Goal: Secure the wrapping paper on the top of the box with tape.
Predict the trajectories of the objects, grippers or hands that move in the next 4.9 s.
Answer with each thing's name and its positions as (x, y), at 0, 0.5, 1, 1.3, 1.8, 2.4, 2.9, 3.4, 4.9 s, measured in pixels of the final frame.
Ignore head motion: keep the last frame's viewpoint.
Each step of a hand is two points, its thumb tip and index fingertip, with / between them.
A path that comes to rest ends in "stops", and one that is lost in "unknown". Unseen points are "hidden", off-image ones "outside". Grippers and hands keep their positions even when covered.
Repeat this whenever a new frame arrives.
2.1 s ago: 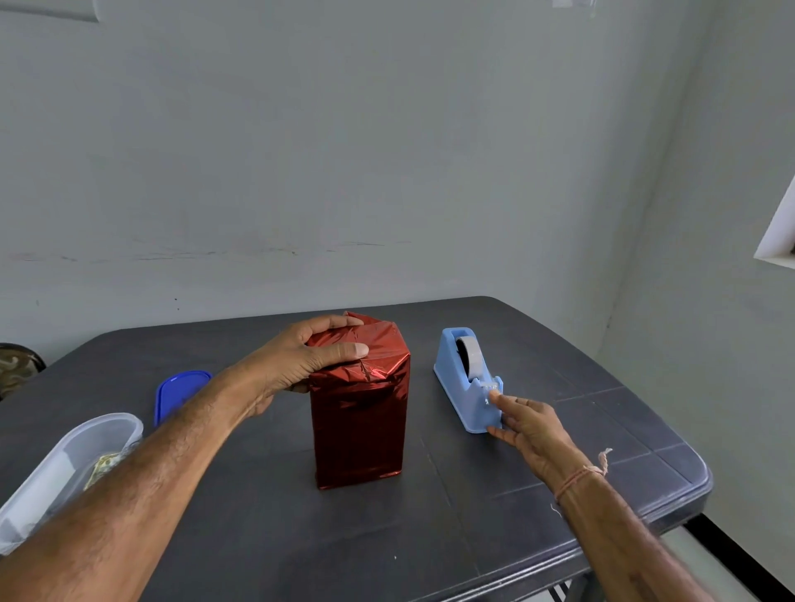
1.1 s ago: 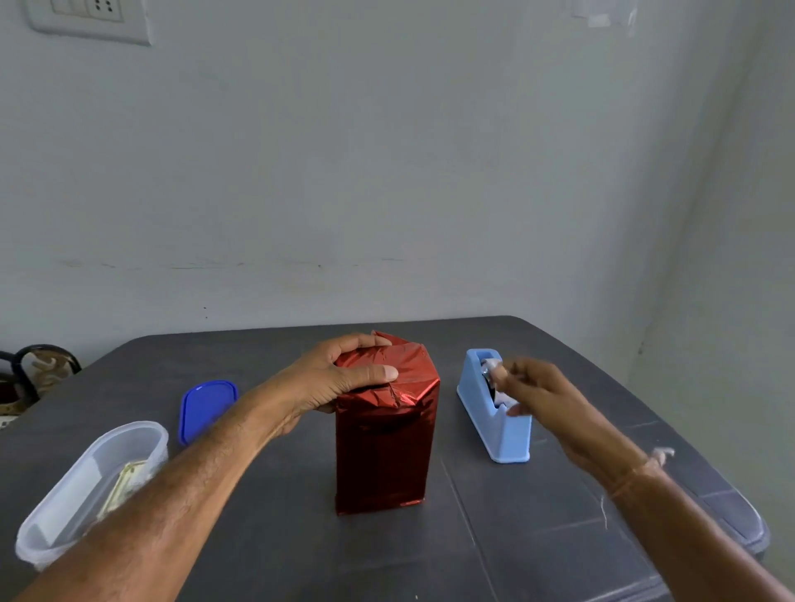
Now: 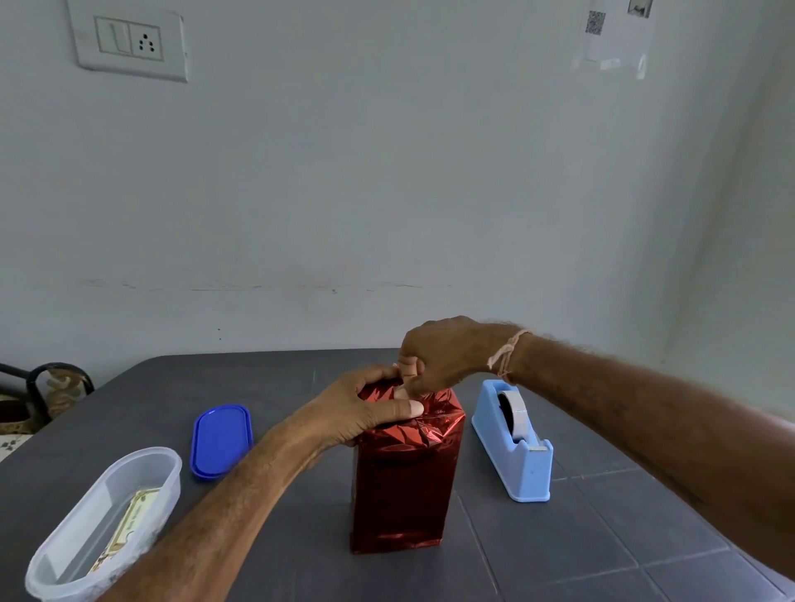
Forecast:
left hand: (421, 401)/(409, 365) (418, 403)/(412, 371) (406, 374)/(401, 352) (382, 379)/(374, 370) (364, 371)/(366, 390) (406, 418)/(393, 402) (399, 397)/(395, 395) (422, 372)/(415, 374) (369, 384)/(357, 367)
right hand: (397, 385)/(421, 378) (390, 383)/(419, 376) (449, 360)/(442, 365) (458, 408)/(445, 388) (439, 427)/(441, 391) (444, 410)/(440, 394) (431, 395)/(437, 393) (422, 393)/(425, 387) (435, 381)/(436, 390)

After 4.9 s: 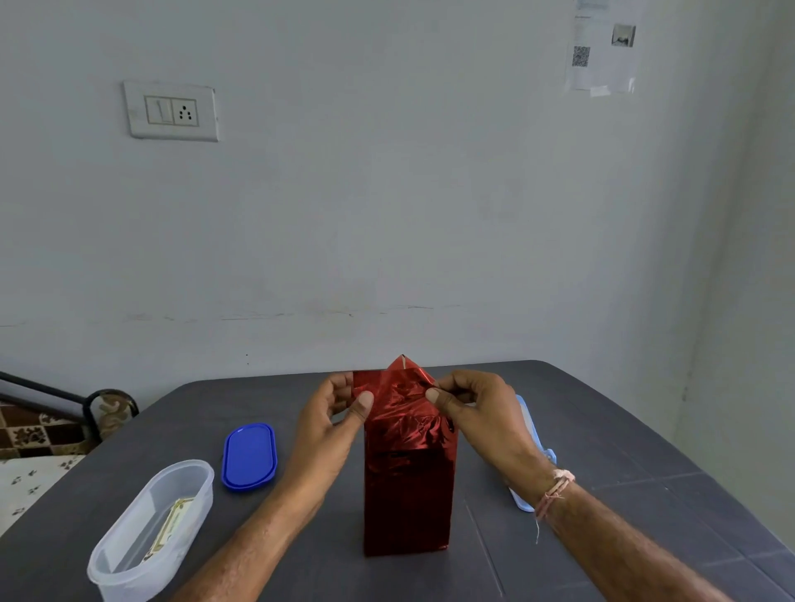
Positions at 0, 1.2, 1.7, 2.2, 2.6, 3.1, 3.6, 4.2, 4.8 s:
left hand: (372, 395)/(362, 381) (387, 394)/(384, 393) (386, 403)/(379, 385) (392, 403)/(408, 391) (412, 391)/(396, 394) (420, 392)/(405, 395) (415, 392)/(401, 399) stops
right hand: (431, 391)/(432, 399) (424, 383)/(427, 386) (418, 386)/(422, 391) (416, 391)/(426, 386) (415, 389)/(430, 376) (421, 386)/(432, 368) (425, 387)/(432, 369) (537, 429)/(542, 443) (534, 449)/(543, 454)

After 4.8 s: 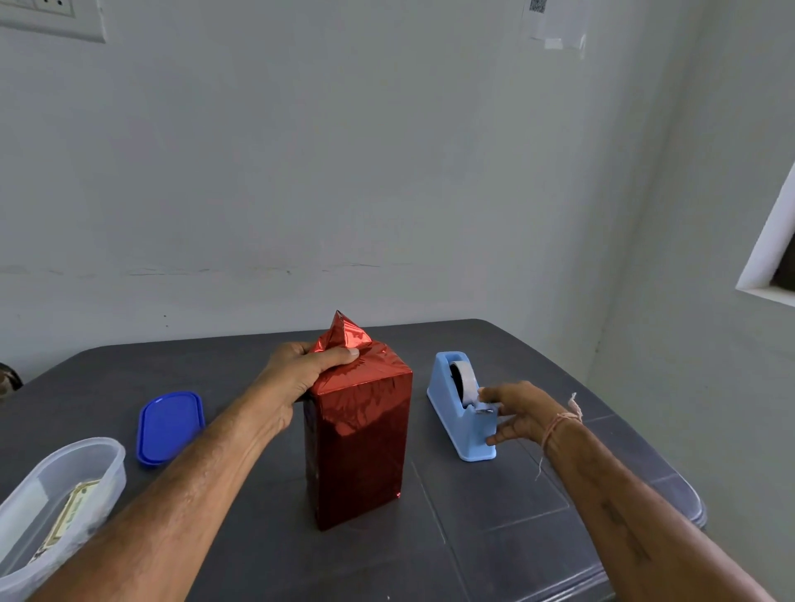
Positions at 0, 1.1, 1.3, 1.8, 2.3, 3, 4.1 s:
piece of clear tape: hidden (485, 412) (485, 413) (489, 442) (403, 338) (372, 322) (384, 342)
right hand: (477, 404)/(484, 407) (483, 416)/(482, 429) (484, 418)/(481, 430) (485, 445)/(482, 457) (403, 331)/(407, 343) (357, 335)/(365, 315) (375, 339)/(387, 341)

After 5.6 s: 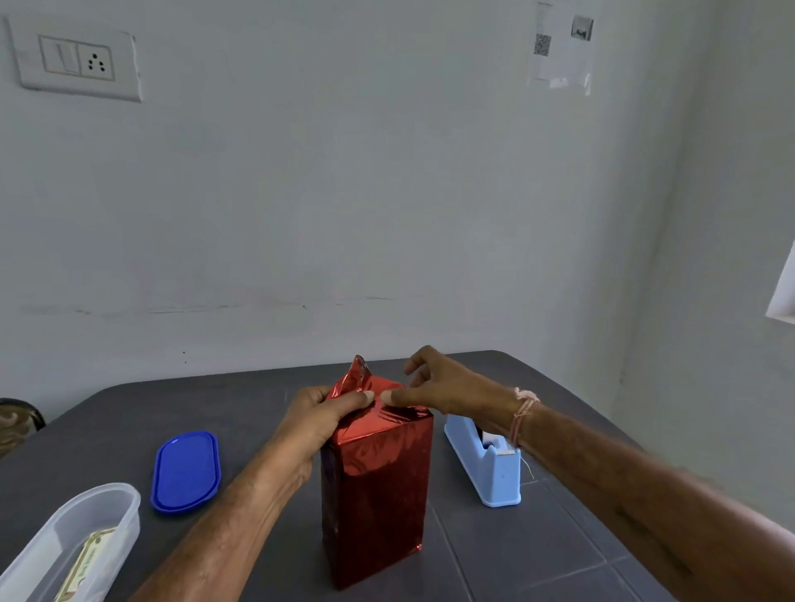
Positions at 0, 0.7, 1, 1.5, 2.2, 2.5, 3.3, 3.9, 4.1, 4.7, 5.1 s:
box wrapped in red foil paper: (376, 477) (374, 477) (374, 475) (372, 477) (373, 476) (373, 475) (368, 480) (362, 490) stops
piece of clear tape: hidden hidden hidden (508, 444) (509, 456) (510, 460) (434, 394) (353, 415) (353, 416) (348, 419) (348, 424)
left hand: (374, 396)/(368, 405) (372, 395)/(362, 402) (373, 394)/(363, 401) (373, 395)/(364, 400) (373, 394)/(362, 400) (373, 397)/(363, 402) (368, 398)/(354, 406) (357, 396)/(352, 412) (356, 397)/(352, 411) (354, 398)/(353, 412) (362, 402)/(359, 411)
right hand: (382, 390)/(402, 373) (491, 437)/(506, 447) (498, 444)/(506, 448) (501, 442)/(505, 450) (504, 458)/(507, 472) (506, 463)/(504, 475) (437, 393)/(430, 413) (343, 406)/(362, 423) (345, 409)/(365, 422) (345, 426)/(359, 425) (345, 427)/(358, 395)

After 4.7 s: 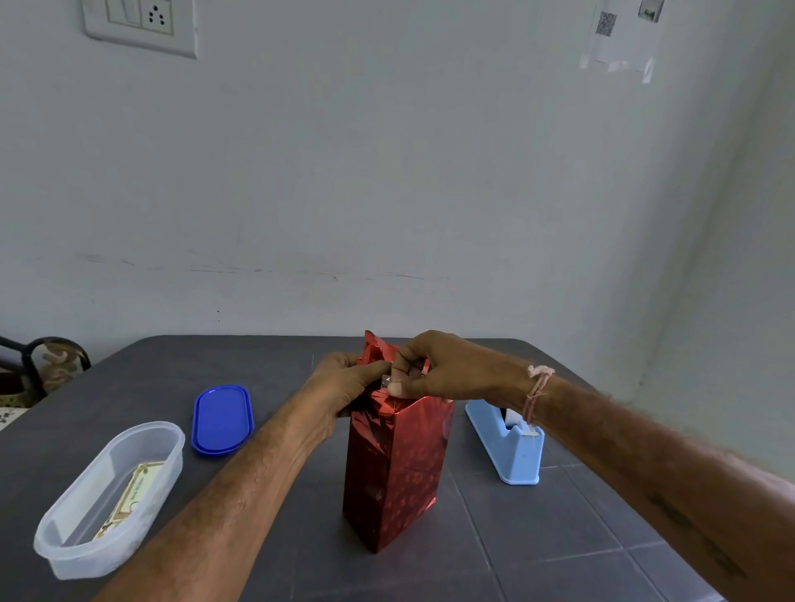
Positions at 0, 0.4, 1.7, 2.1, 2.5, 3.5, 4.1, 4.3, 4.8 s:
box wrapped in red foil paper: (396, 452) (397, 452) (421, 438) (420, 439) (423, 437) (424, 458) (425, 465) (412, 463) (407, 459)
left hand: (393, 365)/(391, 377) (401, 370)/(397, 378) (426, 376)/(420, 382) (427, 369)/(418, 379) (430, 370)/(424, 373) (399, 405)/(405, 362) (404, 408)/(407, 370) (396, 396)/(394, 367) (391, 395)/(397, 367)
right hand: (386, 389)/(399, 390) (387, 390)/(398, 362) (409, 332)/(410, 336) (426, 302)/(413, 320) (405, 318)/(410, 332) (421, 340)/(424, 345) (427, 384)/(439, 385) (424, 380)/(435, 384) (438, 383)/(430, 353)

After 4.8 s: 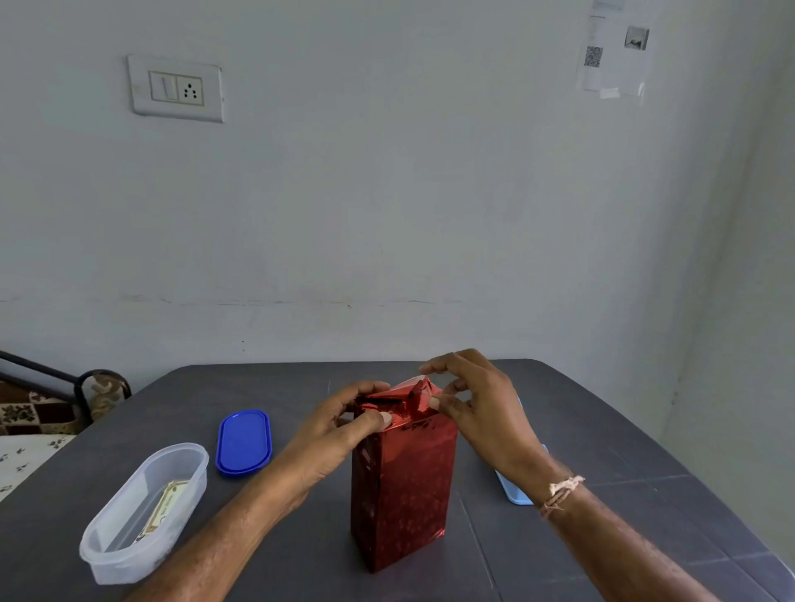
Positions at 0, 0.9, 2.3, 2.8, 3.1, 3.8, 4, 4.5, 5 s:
left hand: (387, 413)/(392, 387) (392, 420)/(397, 391) (393, 397)/(408, 379) (393, 396)/(415, 380) (392, 393)/(419, 378) (401, 395)/(408, 374) (408, 400)/(406, 373) (407, 402)/(400, 369) (410, 404)/(408, 375)
right hand: (431, 401)/(421, 373) (429, 398)/(429, 403) (425, 375)/(419, 377) (447, 380)/(429, 381) (436, 370)/(428, 371) (432, 398)/(433, 397) (430, 375)/(431, 399) (420, 392)/(434, 405) (409, 381)/(414, 386)

